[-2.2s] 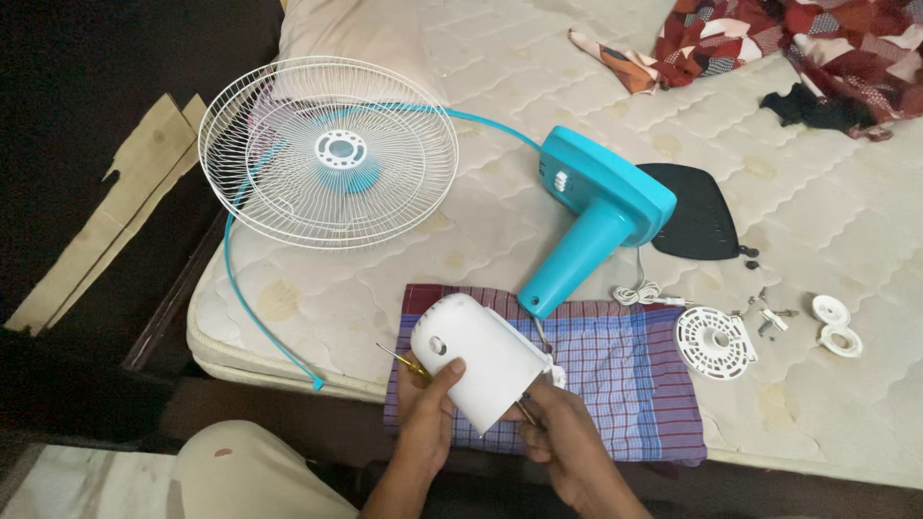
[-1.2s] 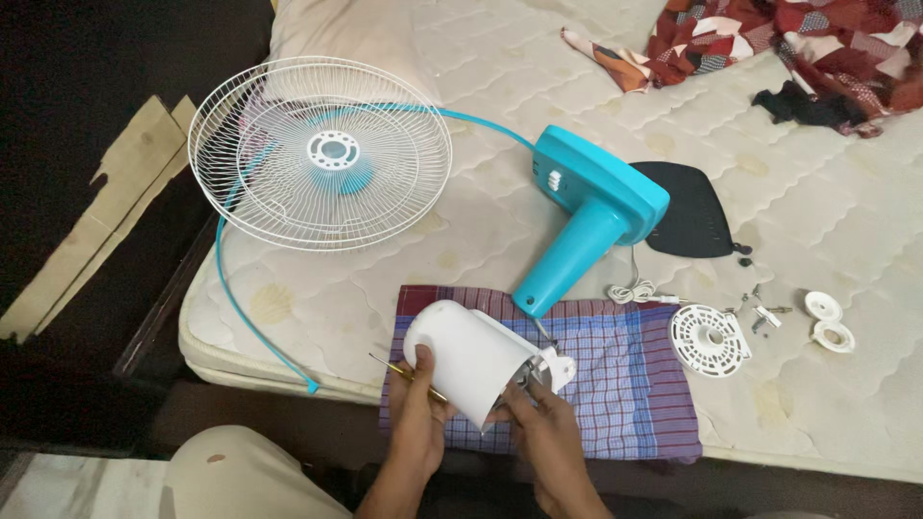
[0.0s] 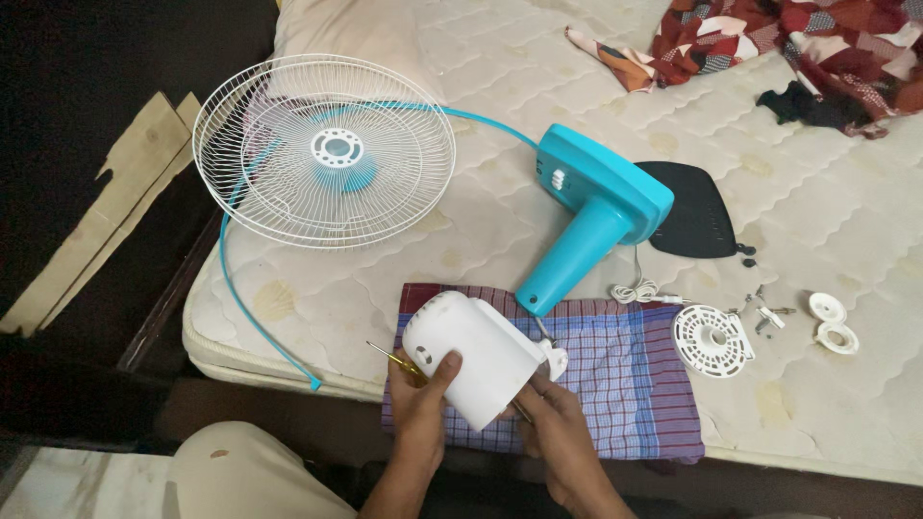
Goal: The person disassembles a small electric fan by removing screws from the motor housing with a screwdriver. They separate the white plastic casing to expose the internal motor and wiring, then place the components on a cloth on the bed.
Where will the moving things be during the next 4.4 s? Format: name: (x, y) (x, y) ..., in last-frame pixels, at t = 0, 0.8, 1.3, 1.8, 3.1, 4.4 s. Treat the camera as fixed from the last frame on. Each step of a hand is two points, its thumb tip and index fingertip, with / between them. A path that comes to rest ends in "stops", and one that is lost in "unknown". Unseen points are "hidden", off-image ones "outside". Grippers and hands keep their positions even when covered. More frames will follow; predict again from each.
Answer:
white plastic motor casing: (470, 356) (471, 361) (465, 355) (466, 353) (463, 365) (389, 321)
metal fan motor with white bracket: (528, 389) (525, 401) (522, 395) (527, 384) (527, 386) (519, 358)
yellow-handled screwdriver: (401, 363) (400, 371) (393, 365) (393, 359) (382, 360) (369, 375)
left hand: (454, 354)/(428, 339) (460, 354)/(425, 351) (422, 345)/(420, 337) (432, 344)/(421, 336) (423, 351)/(410, 337) (339, 328)/(360, 322)
right hand: (517, 382)/(503, 380) (520, 384)/(504, 399) (526, 375)/(505, 400) (512, 383)/(501, 387) (507, 398)/(505, 385) (519, 384)/(541, 361)

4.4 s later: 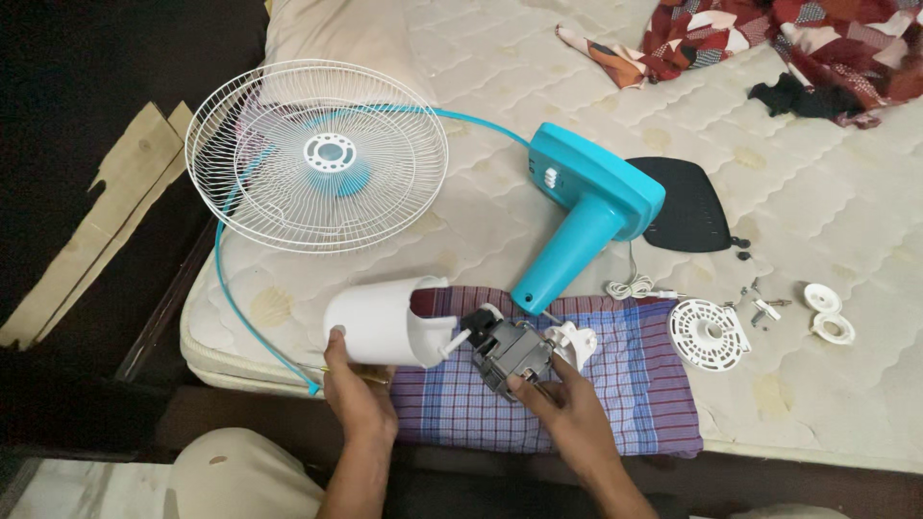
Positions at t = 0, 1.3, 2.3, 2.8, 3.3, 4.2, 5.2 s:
white plastic motor casing: (382, 323) (420, 338) (482, 324) (734, 239) (730, 246) stops
metal fan motor with white bracket: (511, 356) (498, 365) (506, 365) (506, 365) (506, 365) (487, 353) (482, 363)
yellow-handled screwdriver: (363, 378) hidden (437, 367) (525, 340) (595, 300) (615, 318) (644, 250)
left hand: (331, 332)/(353, 325) (356, 332)/(394, 310) (418, 328)/(450, 318) (512, 310)/(535, 312) (608, 296)/(628, 306) (507, 415)/(532, 363) (508, 397)/(503, 382)
right hand: (512, 382)/(535, 359) (493, 397)/(523, 358) (523, 383)/(530, 357) (775, 277)/(797, 267) (753, 262)/(780, 244) (575, 320)/(592, 342) (575, 254)/(610, 261)

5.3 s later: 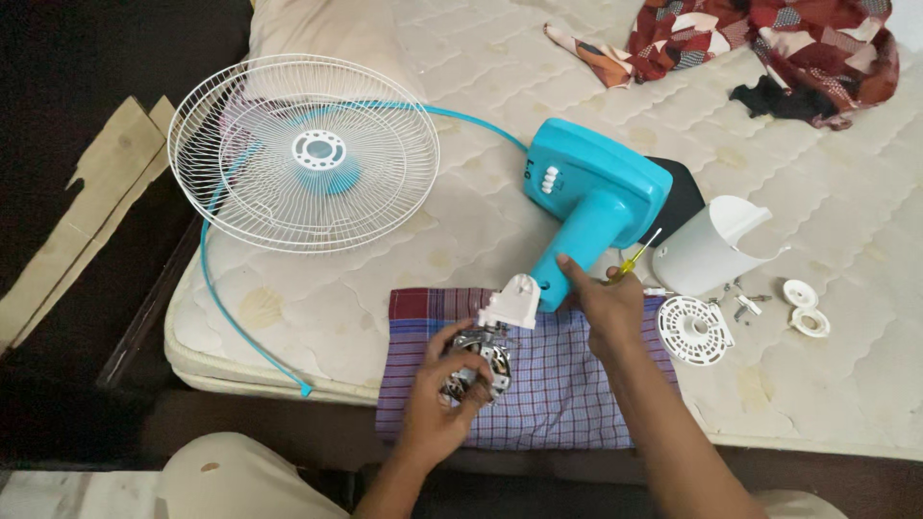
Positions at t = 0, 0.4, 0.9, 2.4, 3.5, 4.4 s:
metal fan motor with white bracket: (477, 363) (449, 342) (467, 350) (432, 320) (437, 317) (486, 312)
yellow-handled screwdriver: (632, 261) (588, 325) (572, 375) (526, 374) (541, 249) (540, 241)
teal fan base with stand: (594, 206) (571, 216) (571, 216) (571, 216) (558, 196) (513, 170)
left hand: (490, 390)/(485, 379) (434, 329)/(440, 331) (488, 384)/(462, 335) (424, 315)/(416, 319) (452, 324)/(431, 321) (512, 335)/(492, 332)
right hand: (565, 260)/(596, 267) (547, 333)/(566, 342) (549, 383)/(537, 399) (511, 382)/(507, 398) (506, 244)/(523, 249) (516, 238)/(542, 219)

